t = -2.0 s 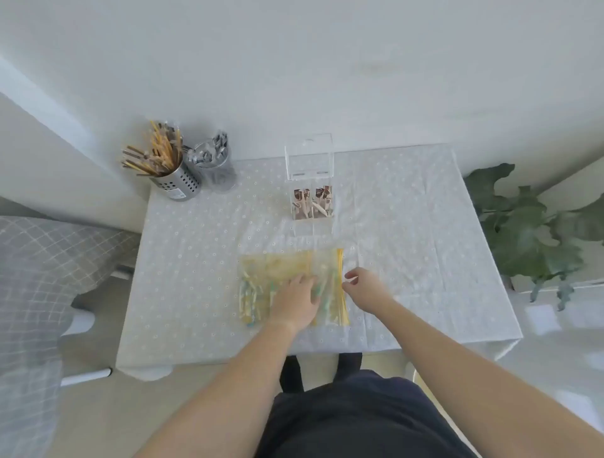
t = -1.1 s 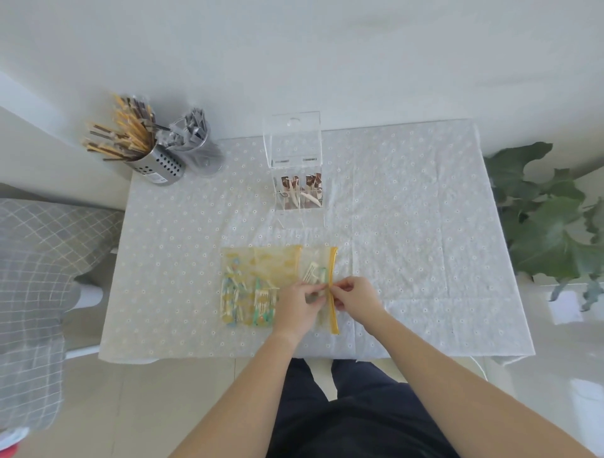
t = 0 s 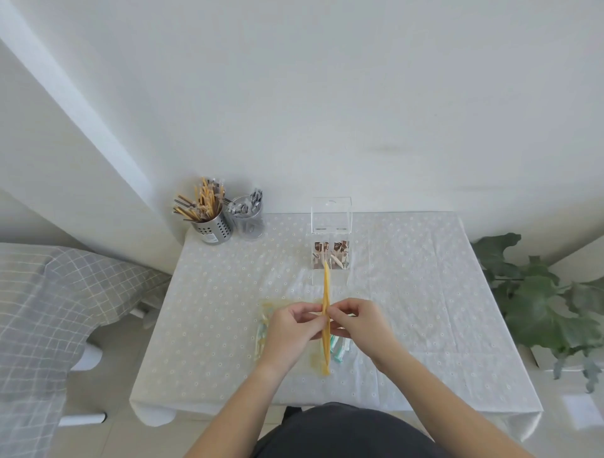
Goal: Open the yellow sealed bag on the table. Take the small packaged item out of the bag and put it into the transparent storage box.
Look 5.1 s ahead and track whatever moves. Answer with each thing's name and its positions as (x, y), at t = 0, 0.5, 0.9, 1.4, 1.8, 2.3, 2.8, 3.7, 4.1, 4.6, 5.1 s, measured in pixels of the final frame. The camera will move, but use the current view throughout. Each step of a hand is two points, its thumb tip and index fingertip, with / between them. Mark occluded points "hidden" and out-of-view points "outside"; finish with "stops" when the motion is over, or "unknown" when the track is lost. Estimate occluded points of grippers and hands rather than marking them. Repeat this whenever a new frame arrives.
yellow zip bag: (319, 326) (317, 310) (322, 314) (328, 320) (319, 315) (322, 322) (324, 327) (294, 313) (287, 314) (291, 318) (299, 309)
green-white stick packets: hidden hidden hidden hidden hidden hidden hidden (357, 253) (343, 253) (337, 261) (339, 267)
left hand: (328, 317)/(328, 309) (283, 311)/(281, 305) (313, 302)/(319, 300) (303, 297)/(322, 291) (296, 307)/(319, 287) (293, 309)/(317, 292) (293, 314)/(318, 298) (259, 313)/(275, 286) (255, 315)/(271, 292) (259, 319)/(275, 297) (269, 309)/(282, 286)
right hand: (331, 310)/(327, 315) (362, 300)/(360, 305) (345, 306)/(346, 310) (354, 303)/(352, 307) (336, 314)/(325, 314) (313, 320)/(310, 314) (312, 322)/(312, 325) (353, 249)/(349, 250) (337, 247)/(341, 255) (335, 257)/(336, 258) (349, 256)/(341, 255)

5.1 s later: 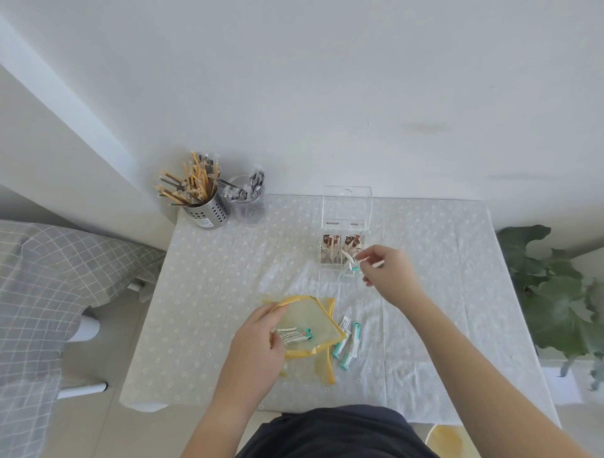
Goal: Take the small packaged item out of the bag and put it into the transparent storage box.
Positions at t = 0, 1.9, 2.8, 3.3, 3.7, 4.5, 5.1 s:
yellow zip bag: (307, 329) (362, 373) (315, 327) (313, 316) (318, 315) (317, 324) (318, 327)
green-white stick packets: (293, 334) hidden (388, 250) (361, 251) (355, 254) stops
left hand: (271, 328)/(287, 300) (322, 362)/(356, 320) (277, 332)/(289, 289) (279, 321)/(290, 286) (284, 320)/(295, 286) (285, 331)/(293, 294) (285, 334)/(294, 297)
right hand: (368, 264)/(358, 262) (351, 344)/(351, 335) (384, 249)/(387, 252) (356, 254)/(359, 252) (352, 256)/(351, 254) (358, 261)/(355, 257) (369, 252)/(354, 255)

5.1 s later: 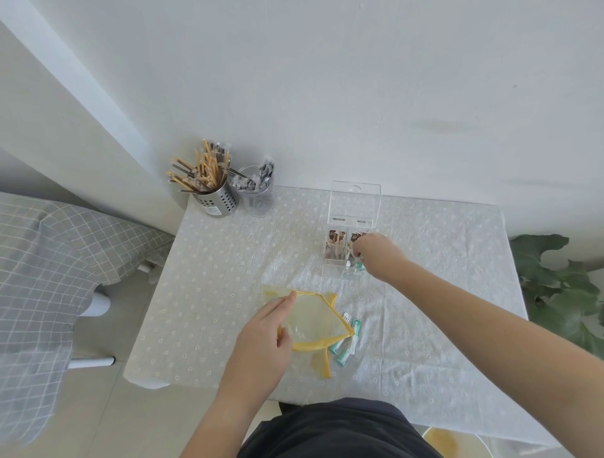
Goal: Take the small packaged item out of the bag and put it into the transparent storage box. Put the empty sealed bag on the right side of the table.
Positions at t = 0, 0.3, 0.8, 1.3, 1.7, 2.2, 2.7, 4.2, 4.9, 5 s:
yellow zip bag: (315, 322) (315, 324) (317, 321) (317, 320) (319, 317) (319, 318) (323, 317) (366, 307) (400, 290) (406, 289)
left hand: (282, 326)/(293, 291) (281, 328)/(292, 292) (285, 323)/(296, 288) (286, 321)/(297, 287) (289, 318)/(301, 284) (289, 317)/(301, 283) (292, 316)/(305, 283) (337, 318)/(335, 316) (376, 326)/(372, 316) (380, 320)/(376, 312)
right hand: (374, 251)/(359, 253) (366, 251)/(357, 247) (377, 272)/(361, 265) (379, 269)/(361, 264) (367, 251)/(358, 247) (366, 249)/(363, 247) (367, 255)/(365, 259) (417, 304)/(417, 298) (454, 303)/(456, 299) (457, 300)/(460, 297)

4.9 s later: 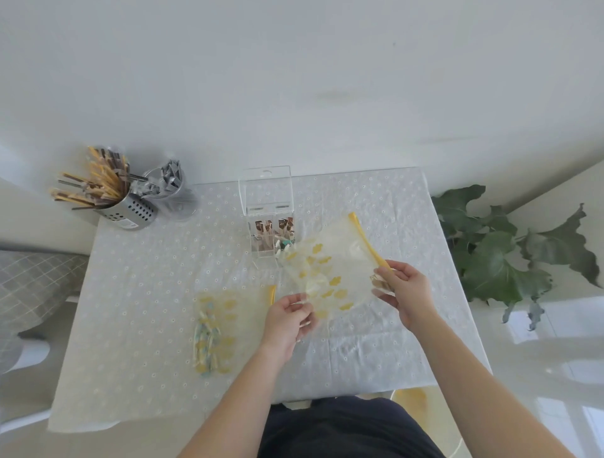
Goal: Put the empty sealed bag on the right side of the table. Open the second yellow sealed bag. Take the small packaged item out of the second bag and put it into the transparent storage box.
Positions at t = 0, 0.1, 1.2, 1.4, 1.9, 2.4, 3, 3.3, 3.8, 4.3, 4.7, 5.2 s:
yellow zip bag: (333, 267) (340, 265) (362, 254) stops
yellow zip bag: (233, 329) (233, 329) (233, 329) (233, 329) (200, 334) (194, 336) (181, 339) (174, 371) (178, 401) (193, 427) (156, 455) outside
left hand: (312, 309)/(308, 300) (315, 303)/(312, 295) (257, 341)/(241, 317) (257, 346)/(240, 320) (262, 339)/(251, 327) (255, 338)/(250, 351) (242, 332)/(241, 343) (233, 331)/(235, 338) (189, 346)/(216, 328) (205, 329)/(230, 310) (202, 344)/(225, 312) (184, 362)/(214, 327)
right hand: (379, 270)/(382, 266) (382, 266)/(386, 263) (282, 312)/(281, 307) (277, 318)/(275, 307) (263, 317)/(258, 316) (245, 325)/(251, 322) (243, 321)/(248, 321) (236, 322)/(243, 321) (272, 326)/(272, 324) (276, 336)/(259, 327) (239, 334)/(227, 326) (227, 336)/(229, 329)

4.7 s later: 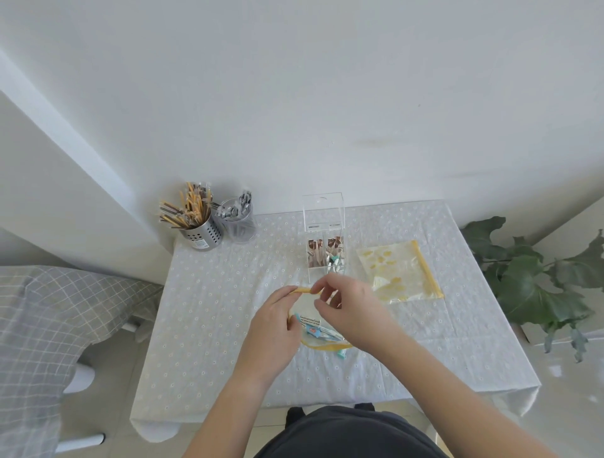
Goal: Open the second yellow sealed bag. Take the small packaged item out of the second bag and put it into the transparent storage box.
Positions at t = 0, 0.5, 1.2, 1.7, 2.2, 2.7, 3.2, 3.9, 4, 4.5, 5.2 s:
yellow zip bag: (319, 319) (314, 326) (326, 314) (328, 310) (307, 311) (298, 314) (299, 310) (305, 308) (306, 311) (302, 320) (307, 319)
blue-white stick packets: hidden hidden (309, 308) (319, 308) (332, 268) (312, 250) (310, 251) (313, 257) (313, 258) (315, 263) (313, 271)
left hand: (291, 315)/(307, 291) (280, 325)/(303, 298) (298, 312)/(316, 283) (300, 310)/(313, 280) (275, 315)/(282, 284) (268, 316)/(274, 286) (270, 312)/(277, 283) (275, 310)/(280, 280) (277, 311)/(285, 280) (273, 324)/(278, 291) (277, 322)/(285, 291)
right hand: (323, 302)/(315, 295) (300, 321)/(299, 318) (310, 308)/(310, 307) (320, 312)/(315, 315) (337, 277)/(332, 280) (324, 251)/(325, 254) (331, 250)/(325, 254) (311, 258)/(312, 266) (304, 283)/(306, 291) (330, 255)/(320, 260) (326, 264)/(318, 264)

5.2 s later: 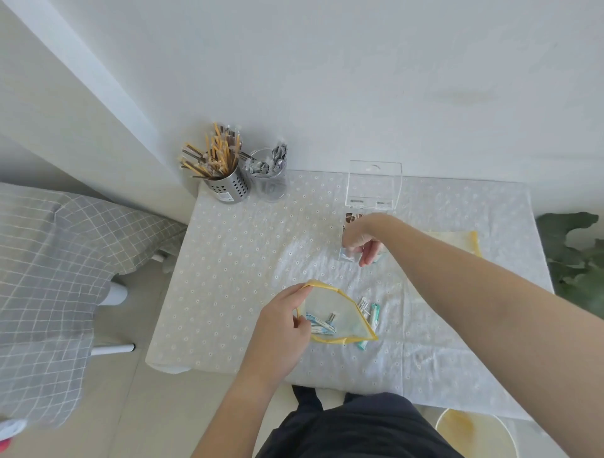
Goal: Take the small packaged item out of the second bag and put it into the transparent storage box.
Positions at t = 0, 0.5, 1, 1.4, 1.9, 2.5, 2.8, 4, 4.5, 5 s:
yellow zip bag: (333, 314) (337, 304) (338, 305) (337, 302) (351, 314) (353, 317) (355, 316) (322, 303) (322, 297) (322, 295)
blue-white stick packet: hidden hidden hidden hidden hidden (328, 311) (331, 315) (348, 228) (353, 223) (348, 235)
left hand: (299, 317)/(312, 281) (303, 307)/(314, 271) (304, 308)/(314, 271) (311, 305)/(324, 270) (319, 314)/(340, 279) (320, 315)/(338, 278) (323, 313)/(340, 277) (288, 311)/(294, 274) (289, 304)/(296, 267) (290, 300)/(297, 267)
right hand: (364, 249)/(354, 244) (349, 252)/(349, 249) (368, 244)/(354, 230) (352, 298)/(334, 296) (334, 306)/(335, 304) (329, 315)/(338, 319) (333, 316)/(343, 323) (352, 235)/(352, 236) (351, 228)/(353, 230) (353, 237)/(346, 236)

